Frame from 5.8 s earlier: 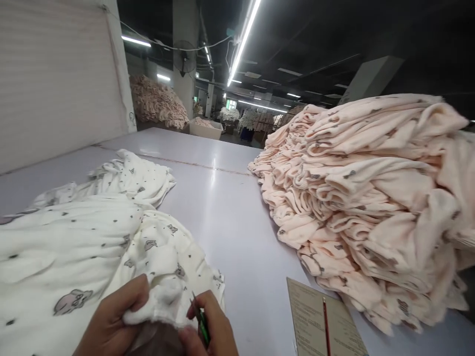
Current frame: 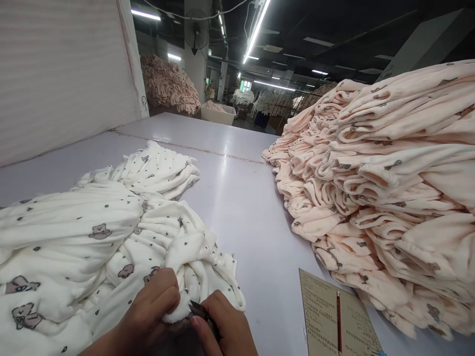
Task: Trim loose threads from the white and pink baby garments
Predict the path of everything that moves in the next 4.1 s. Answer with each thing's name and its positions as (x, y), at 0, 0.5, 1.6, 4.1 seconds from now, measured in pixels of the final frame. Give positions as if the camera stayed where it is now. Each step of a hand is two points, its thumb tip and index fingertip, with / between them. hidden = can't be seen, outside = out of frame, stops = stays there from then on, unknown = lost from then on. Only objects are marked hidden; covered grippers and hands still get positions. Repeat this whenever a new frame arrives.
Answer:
white bear-print baby garment: (130, 267) (127, 267) (126, 267) (112, 271)
green thread snips: (203, 317) (200, 313) (202, 324) (206, 334)
left hand: (177, 299)/(163, 319) (179, 298)/(157, 310) (180, 312)/(161, 319) unknown
right hand: (192, 318)/(196, 323) (195, 315)/(195, 333) (193, 327)/(199, 333) (191, 325)/(189, 315)

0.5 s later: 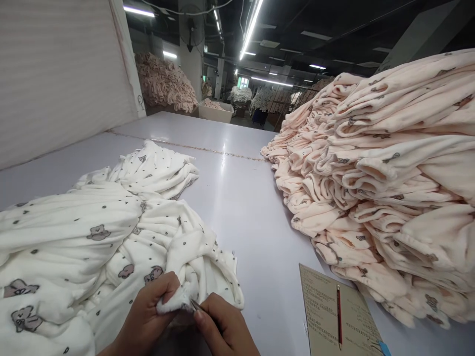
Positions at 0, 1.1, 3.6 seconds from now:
white bear-print baby garment: (126, 267) (126, 267) (112, 271)
green thread snips: (200, 311) (204, 322) (208, 331)
left hand: (180, 296)/(158, 309) (181, 310)/(162, 318) unknown
right hand: (196, 312)/(197, 330) (194, 324)/(200, 330) (192, 323)/(190, 313)

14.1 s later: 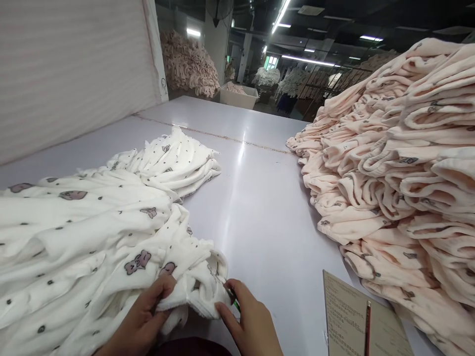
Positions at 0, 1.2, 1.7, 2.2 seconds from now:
white bear-print baby garment: (108, 257) (105, 259) (104, 244) (98, 258)
green thread snips: (232, 296) (207, 297) (189, 296) (218, 298)
left hand: (173, 295)/(171, 306) (170, 305)/(165, 315) unknown
right hand: (220, 301)/(224, 291) (199, 295)/(204, 308) (181, 306)/(176, 288) (210, 291)/(210, 294)

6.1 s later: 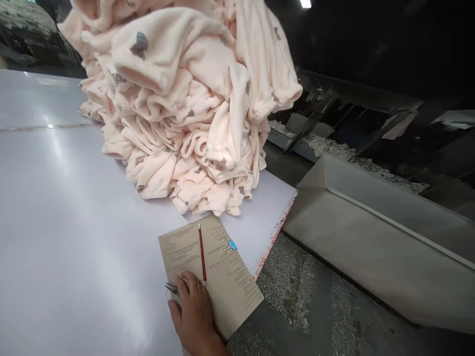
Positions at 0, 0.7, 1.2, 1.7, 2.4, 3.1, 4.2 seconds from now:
green thread snips: (174, 290) (177, 303) stops
red pencil: (202, 254) (234, 261) (221, 301) (214, 303) (213, 303) (216, 300) (226, 248)
cardboard tally sheet with blue clip: (210, 280) (210, 280) (206, 277) (207, 280) (207, 280) (206, 281) (194, 282)
right hand: (173, 304)/(173, 280) (205, 271)/(207, 274) (198, 271)/(190, 288) (192, 274)/(191, 292) (189, 276)/(189, 294) (195, 273)/(193, 289) (219, 260)/(218, 260)

